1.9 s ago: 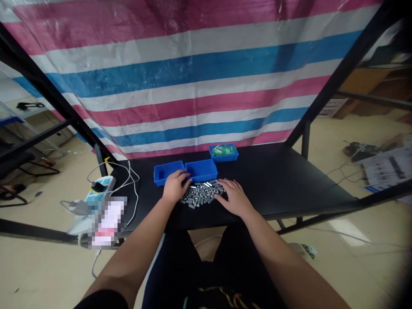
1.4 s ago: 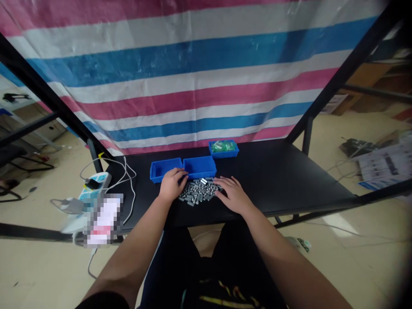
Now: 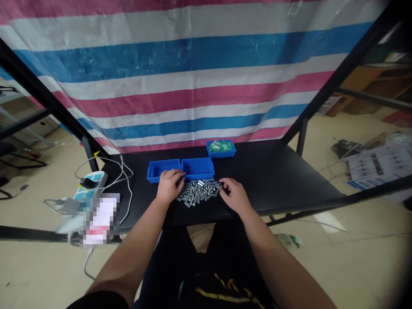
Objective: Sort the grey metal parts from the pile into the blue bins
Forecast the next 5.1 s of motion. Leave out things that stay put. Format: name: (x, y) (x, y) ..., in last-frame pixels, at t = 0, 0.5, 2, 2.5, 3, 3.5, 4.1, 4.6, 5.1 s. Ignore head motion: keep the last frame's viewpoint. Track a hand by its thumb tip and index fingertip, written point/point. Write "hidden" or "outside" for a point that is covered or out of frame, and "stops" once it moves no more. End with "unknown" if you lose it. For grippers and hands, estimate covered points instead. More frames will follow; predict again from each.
small grey metal part: hidden hidden (212, 186) (219, 171) hidden hidden hidden hidden hidden
small grey metal part: hidden hidden hidden hidden hidden hidden (177, 194) (189, 168) (197, 168)
left hand: (183, 178)/(186, 173) (169, 195)/(171, 191) (174, 192)/(173, 193) (173, 194)/(173, 194) (174, 194)/(175, 194) (175, 193)/(176, 193) (176, 194)/(177, 194) (187, 176)/(186, 171) (175, 196)/(178, 195)
right hand: (223, 188)/(219, 183) (223, 188)/(222, 188) (214, 188)/(212, 188) (218, 174)/(219, 173) (214, 185)/(210, 184) (216, 183)/(214, 183) (220, 184)/(218, 183) (220, 185)/(221, 184) (219, 184)/(216, 183)

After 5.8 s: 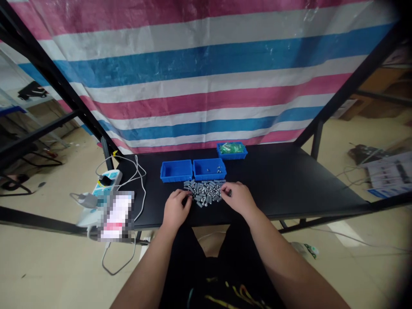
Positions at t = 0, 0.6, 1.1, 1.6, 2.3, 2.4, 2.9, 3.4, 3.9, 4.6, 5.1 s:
left hand: (190, 196)/(193, 193) (186, 196)/(188, 195) (186, 196)/(188, 196) (199, 176)/(200, 167) (188, 200)/(191, 195) (190, 199)/(192, 195) (193, 198)/(195, 196) (190, 200)/(193, 198) (190, 199)/(195, 194) (189, 197)/(189, 196) (189, 197)/(189, 197)
right hand: (223, 191)/(222, 192) (222, 185)/(221, 190) (224, 186)/(222, 184) (223, 191)/(220, 193) (223, 184)/(219, 181) (223, 191)/(220, 191) (219, 192)/(218, 195) (218, 182)/(219, 181) (221, 194)/(217, 195) (222, 194)/(219, 195) (219, 172)/(218, 168)

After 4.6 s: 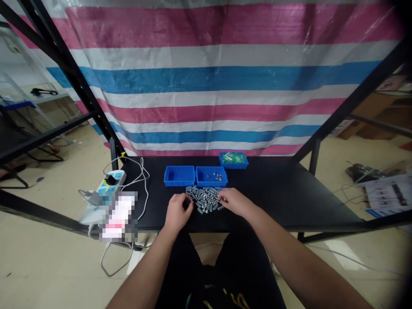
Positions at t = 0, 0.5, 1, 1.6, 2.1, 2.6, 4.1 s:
left hand: (191, 202)/(191, 201) (191, 202)/(191, 202) (205, 182)/(205, 180) (189, 203)/(193, 200) (191, 205)/(193, 203) stops
right hand: (223, 202)/(219, 203) (222, 179)/(221, 176) (227, 196)/(223, 193) (225, 190)/(223, 190) (214, 201)/(210, 200) (212, 198)/(211, 201) (222, 183)/(227, 185)

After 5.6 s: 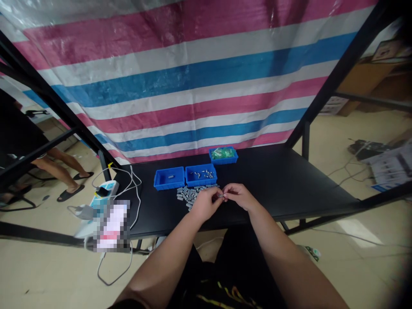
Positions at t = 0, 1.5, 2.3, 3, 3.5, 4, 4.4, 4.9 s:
grey metal sleeve: hidden (212, 205) (212, 205) (205, 211) hidden hidden hidden hidden
left hand: (223, 199)/(224, 197) (178, 180)/(175, 175) (174, 178)/(172, 179) (204, 216)/(208, 211) (176, 185)/(175, 177) (188, 197)/(190, 189) (180, 183)/(179, 180) (178, 196)/(179, 194)
right hand: (224, 194)/(224, 193) (221, 204)/(219, 200) (215, 208)/(212, 202) (209, 213)/(209, 214) (217, 194)/(215, 191) (213, 199)/(212, 197) (218, 193)/(215, 189) (220, 194)/(218, 196)

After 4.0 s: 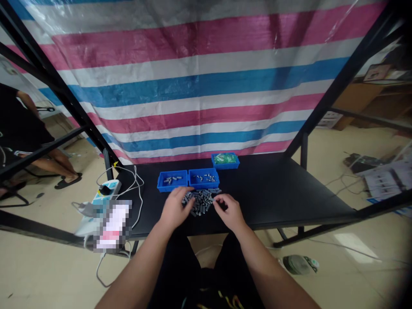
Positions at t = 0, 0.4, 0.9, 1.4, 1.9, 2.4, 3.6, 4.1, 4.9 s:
left hand: (192, 198)/(194, 191) (184, 185)/(183, 182) (181, 197)/(183, 196) (207, 199)/(208, 199) (184, 199)/(186, 197) (196, 214)/(198, 212) (189, 209)/(190, 208) (189, 210)/(192, 208) (183, 213)/(187, 210)
right hand: (216, 202)/(214, 200) (221, 196)/(217, 192) (223, 198)/(220, 199) (216, 207)/(214, 204) (216, 205)/(213, 205) (209, 188)/(210, 185) (195, 204)/(191, 200) (194, 210)/(194, 210) (197, 215)/(195, 216)

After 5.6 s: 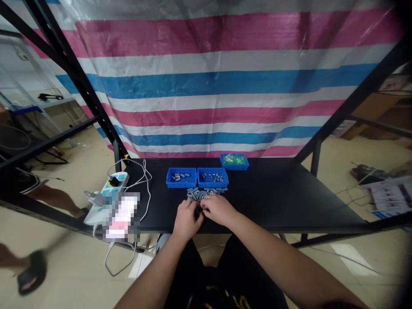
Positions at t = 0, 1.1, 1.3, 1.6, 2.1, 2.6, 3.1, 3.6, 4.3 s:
right hand: (205, 210)/(203, 210) (214, 192)/(210, 190) (213, 192)/(210, 191) (214, 192)/(212, 191) (211, 187)/(208, 187) (210, 190)/(208, 192) (212, 184)/(209, 181) (209, 200)/(205, 201) (212, 195)/(209, 194)

